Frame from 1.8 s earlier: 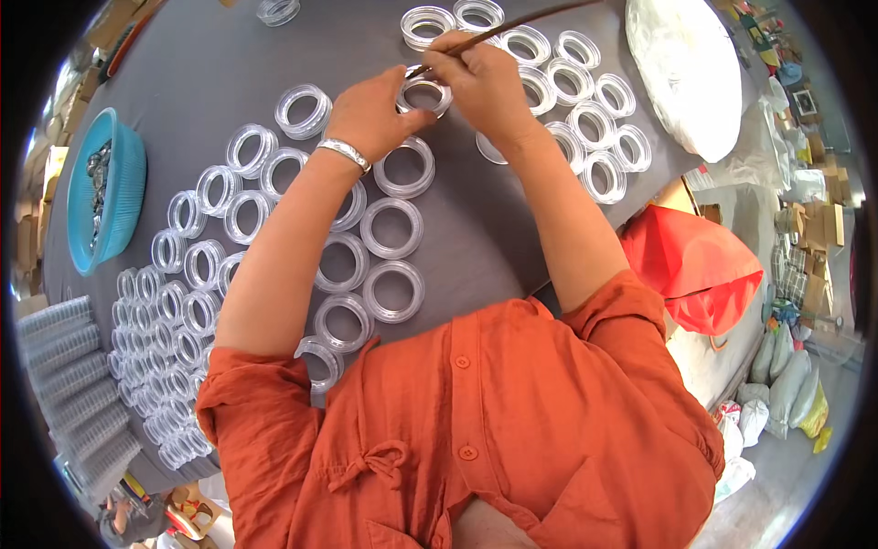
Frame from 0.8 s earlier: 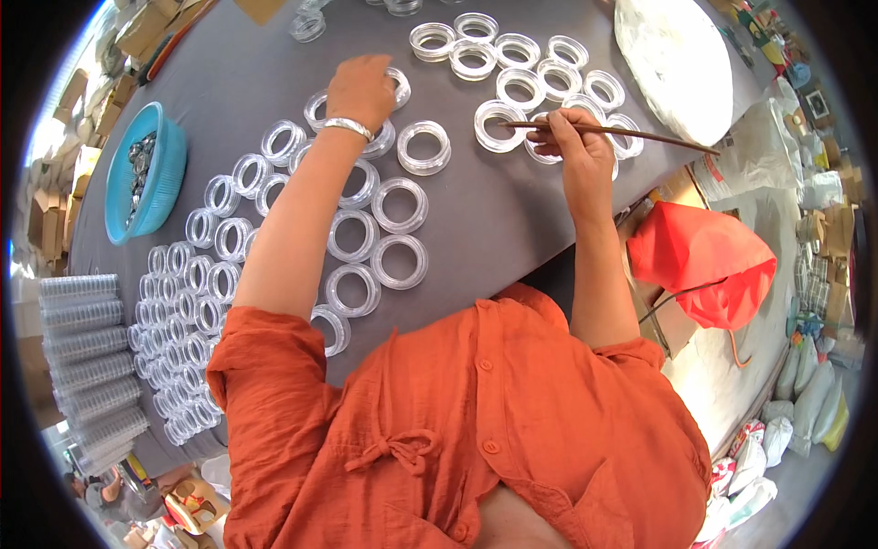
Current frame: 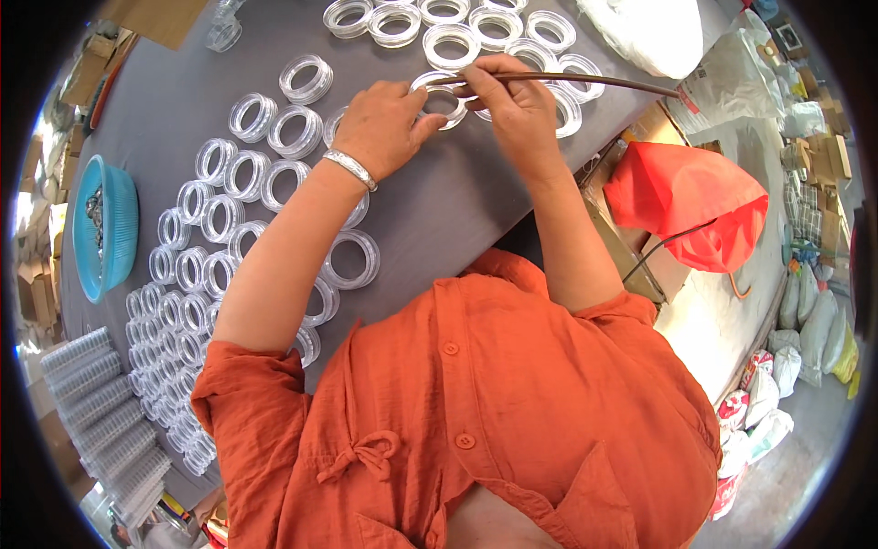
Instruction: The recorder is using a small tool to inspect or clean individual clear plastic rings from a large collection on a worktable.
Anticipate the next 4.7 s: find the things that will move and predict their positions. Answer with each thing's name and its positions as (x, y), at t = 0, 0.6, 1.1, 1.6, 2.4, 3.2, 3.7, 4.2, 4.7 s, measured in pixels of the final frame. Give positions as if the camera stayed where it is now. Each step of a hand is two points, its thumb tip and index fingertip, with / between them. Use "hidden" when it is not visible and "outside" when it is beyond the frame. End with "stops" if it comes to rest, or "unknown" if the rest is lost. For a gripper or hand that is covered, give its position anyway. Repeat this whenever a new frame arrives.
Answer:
long thin brown stick tool: (556, 77) (507, 53) (518, 30) (528, 28) (610, 110) (621, 128) (592, 121) (551, 101) (549, 93)
clear plastic ring: (439, 100) (438, 99) (441, 98) (440, 98) (382, 70) (390, 92) stops
clear plastic ring: (491, 96) (491, 96) (491, 96) (491, 96) (491, 96) (498, 95) (454, 138) stops
left hand: (437, 124)/(423, 96) (445, 126)/(427, 87) (437, 123)/(416, 75) (439, 125)/(419, 73) (389, 89)/(395, 53) (491, 128)/(483, 94) (454, 167)/(436, 130) (461, 162)/(436, 134) (465, 164)/(435, 121)
right hand: (474, 73)/(468, 73) (467, 78)/(463, 85) (467, 55)/(470, 58) (462, 55)/(461, 56) (545, 95)/(532, 100) (563, 108)/(554, 105) (517, 113)/(507, 113) (483, 116)/(483, 113) (473, 133)/(464, 135)

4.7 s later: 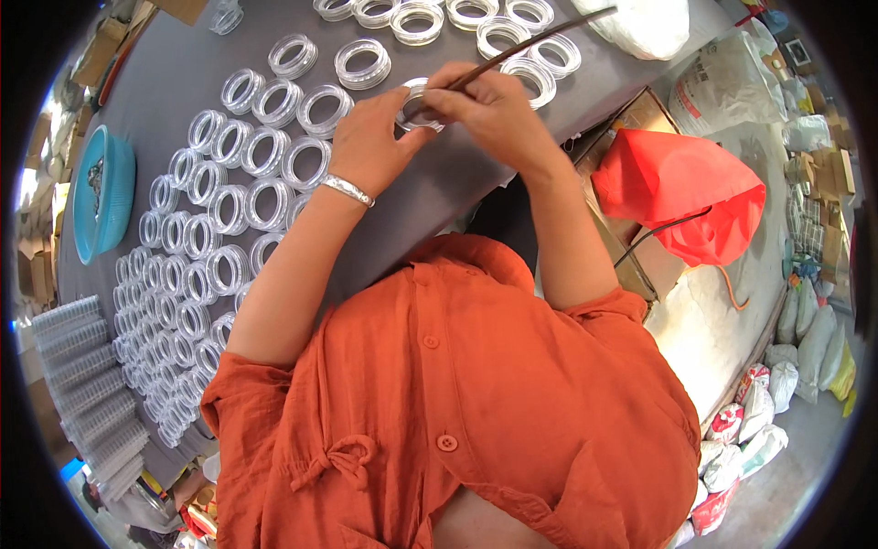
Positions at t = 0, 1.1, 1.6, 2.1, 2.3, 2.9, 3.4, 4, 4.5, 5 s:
long thin brown stick tool: (508, 54) (533, 31) (595, 80) (557, 82) (599, 95) (592, 99) (569, 68) (533, 53) (529, 41) (521, 48)
clear plastic ring: (421, 107) (427, 103) (435, 95) (392, 94) (399, 90) (369, 89) stops
clear plastic ring: (527, 82) (527, 82) (527, 82) (527, 82) (527, 82) (462, 93) stops
left hand: (433, 131)/(407, 92) (428, 131)/(395, 84) (442, 129)/(446, 82) (373, 94)/(363, 71) (411, 106)/(404, 87) (464, 125)/(448, 90) (471, 119)/(450, 82) (476, 123)/(451, 86) (471, 122)/(437, 72) (474, 124)/(440, 68)
right hand: (431, 92)/(425, 97) (460, 62)/(464, 64) (541, 66)/(531, 68) (490, 86)/(484, 90) (530, 81)/(521, 83) (523, 83)/(516, 87) (486, 70)/(487, 68) (501, 75)/(501, 81) (492, 48)/(486, 48) (489, 66)/(482, 73)

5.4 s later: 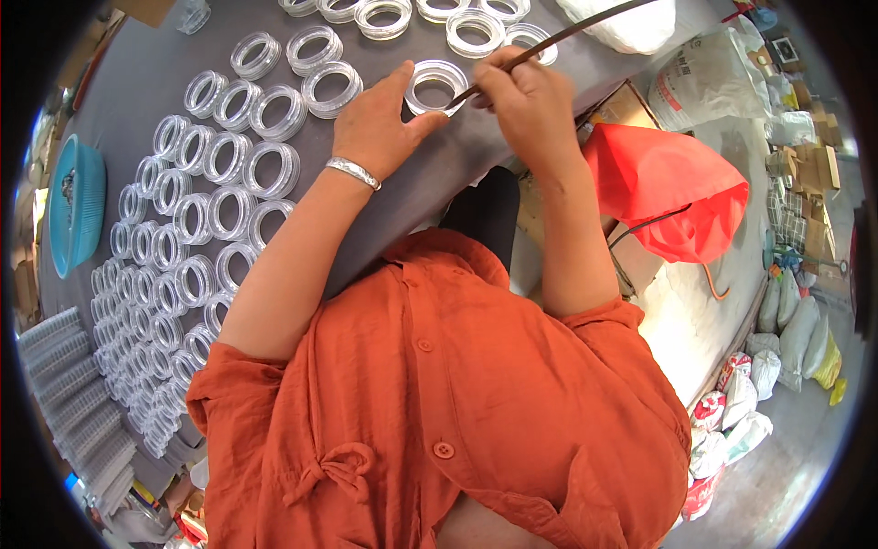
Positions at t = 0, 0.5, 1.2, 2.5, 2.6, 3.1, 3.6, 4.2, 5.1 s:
long thin brown stick tool: (546, 43) (592, 106) (552, 82) (575, 93) (570, 91) (565, 92) (531, 39) (502, 33) (570, 36)
clear plastic ring: (436, 89) (425, 87) (324, 145) stops
clear plastic ring: (475, 33) (475, 33) (475, 33) (448, 86) stops
left hand: (440, 118)/(406, 65) (435, 108)/(419, 97) (391, 144)/(394, 119) (455, 117)/(441, 77) (455, 116)/(440, 75) (456, 112)/(437, 74) (462, 110)/(438, 72) (454, 114)/(425, 62) (448, 114)/(417, 59)
right hand: (484, 73)/(481, 73) (553, 83)/(540, 82) (467, 70)/(460, 76) (508, 68)/(499, 63) (499, 65)/(491, 66) (489, 67)/(483, 68) (500, 53)/(495, 61) (461, 47)/(456, 51) (494, 50)/(492, 53)

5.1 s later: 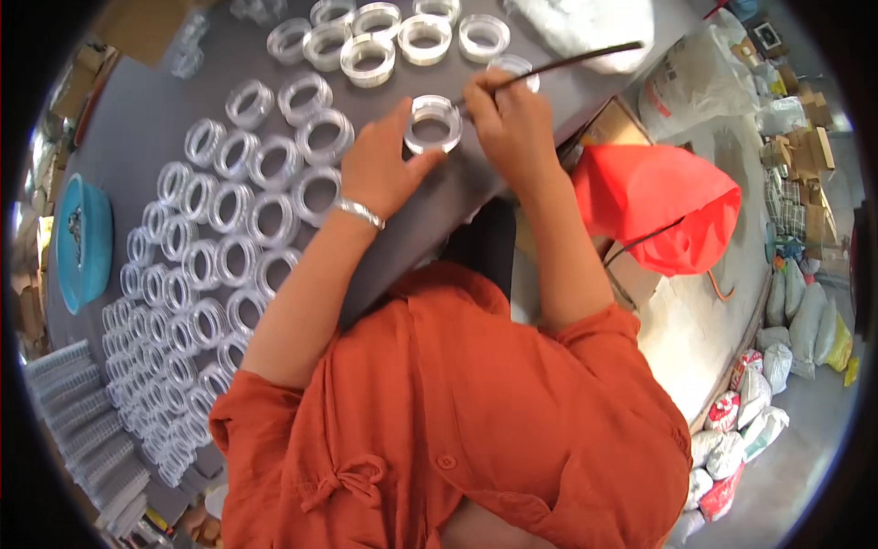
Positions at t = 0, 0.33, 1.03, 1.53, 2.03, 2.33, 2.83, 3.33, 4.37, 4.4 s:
long thin brown stick tool: (546, 67) (473, 77) (573, 132) (567, 77) (527, 116) (545, 124) (553, 129) (545, 126) (488, 108) (487, 108)
clear plastic ring: (432, 125) (424, 127) (374, 104) (363, 119) stops
clear plastic ring: (513, 75) (513, 75) (513, 75) (501, 79) (412, 152) (413, 147) (426, 145) (434, 143) stops
left hand: (436, 154)/(402, 101) (424, 156)/(401, 106) (376, 137)/(400, 107) (417, 172)/(414, 147) (429, 187)/(399, 141) (429, 179)/(398, 136) (442, 173)/(411, 131) (448, 168)/(421, 127) (450, 169)/(419, 118) (449, 169)/(417, 117)
right hand: (473, 90)/(472, 93) (430, 116)/(434, 114) (508, 124)/(499, 125) (516, 80)/(518, 79) (473, 119)/(462, 121) (465, 118)/(460, 116) (475, 117)/(469, 115) (491, 113)/(481, 113) (461, 119)/(454, 125) (458, 118)/(451, 125)

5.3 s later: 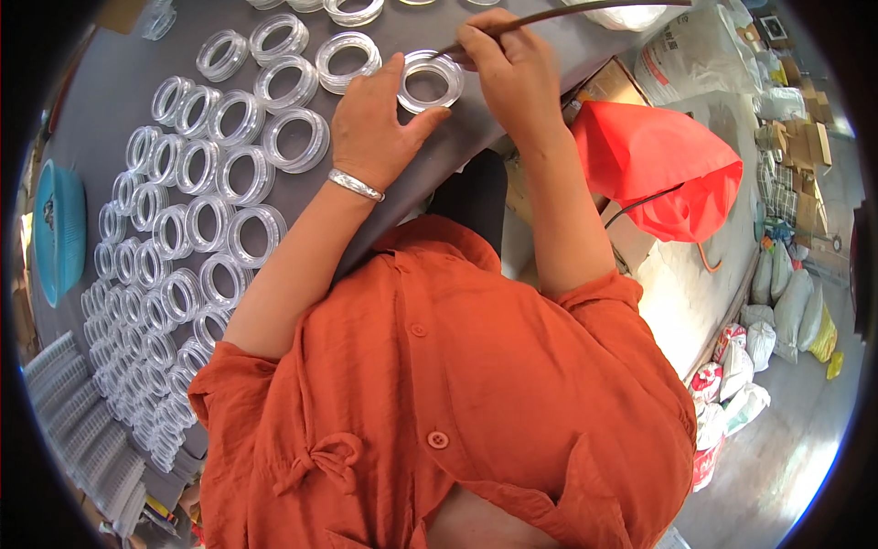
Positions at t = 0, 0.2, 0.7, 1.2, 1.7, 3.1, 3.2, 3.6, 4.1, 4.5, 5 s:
long thin brown stick tool: (551, 14) (523, 32) (545, 84) (444, 97) outside outside outside outside outside outside outside
clear plastic ring: (348, 62) (348, 62) (348, 62) (348, 62) (347, 68) (346, 98) stops
clear plastic ring: (429, 82) (427, 82) (387, 148) (313, 201) stops
clear plastic ring: (354, 7) (354, 7) (354, 7) (354, 7) (354, 7) (395, 19) stops
left hand: (447, 114)/(401, 57) (441, 112)/(398, 56) (362, 138)/(377, 159) (265, 245)/(300, 229) (361, 43)/(353, 19) (403, 49)/(380, 25) (404, 50)/(381, 25) (401, 45)/(382, 3) (406, 48)/(384, 3) (403, 47)/(384, 5) (387, 43)/(371, 3)
right hand: (469, 32)/(465, 35) (478, 54)/(473, 65) (496, 71)/(483, 77) (360, 125)/(357, 131) outside outside outside outside outside outside outside

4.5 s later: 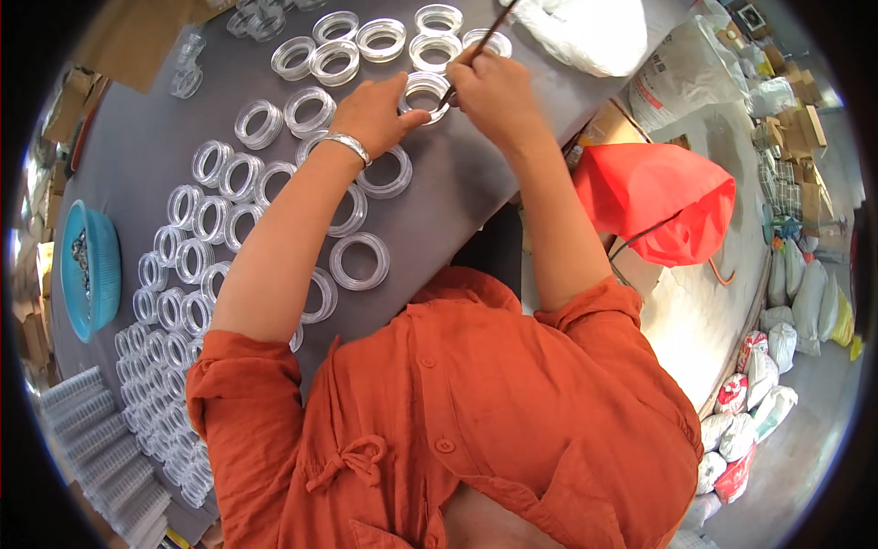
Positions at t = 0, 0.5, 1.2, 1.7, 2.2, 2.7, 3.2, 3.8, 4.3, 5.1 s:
long thin brown stick tool: (480, 47) (436, 51) (553, 94) (528, 67) (504, 65) (546, 83) (509, 56) (480, 40) (475, 39) (461, 43)
clear plastic ring: (425, 97) (418, 95) (436, 99) (380, 89) (391, 113) stops
clear plastic ring: (294, 58) (294, 58) (294, 58) (294, 58) (294, 58) (333, 61) (368, 81) stops
left hand: (426, 118)/(404, 76) (409, 112)/(391, 72) (422, 117)/(426, 71) (356, 85)/(364, 70) (327, 63)/(320, 57) (351, 85)/(351, 73) (355, 86)/(350, 82) (368, 108)/(358, 88) (375, 102)/(366, 75) (370, 98)/(361, 78)
right hand: (456, 73)/(459, 69) (432, 67)/(434, 64) (508, 79)/(499, 81) (469, 54)/(462, 59) (451, 56)/(442, 61) (475, 72)/(463, 85) (451, 49)/(443, 53) (405, 49)/(402, 52) (407, 49)/(406, 50) (395, 49)/(391, 50)

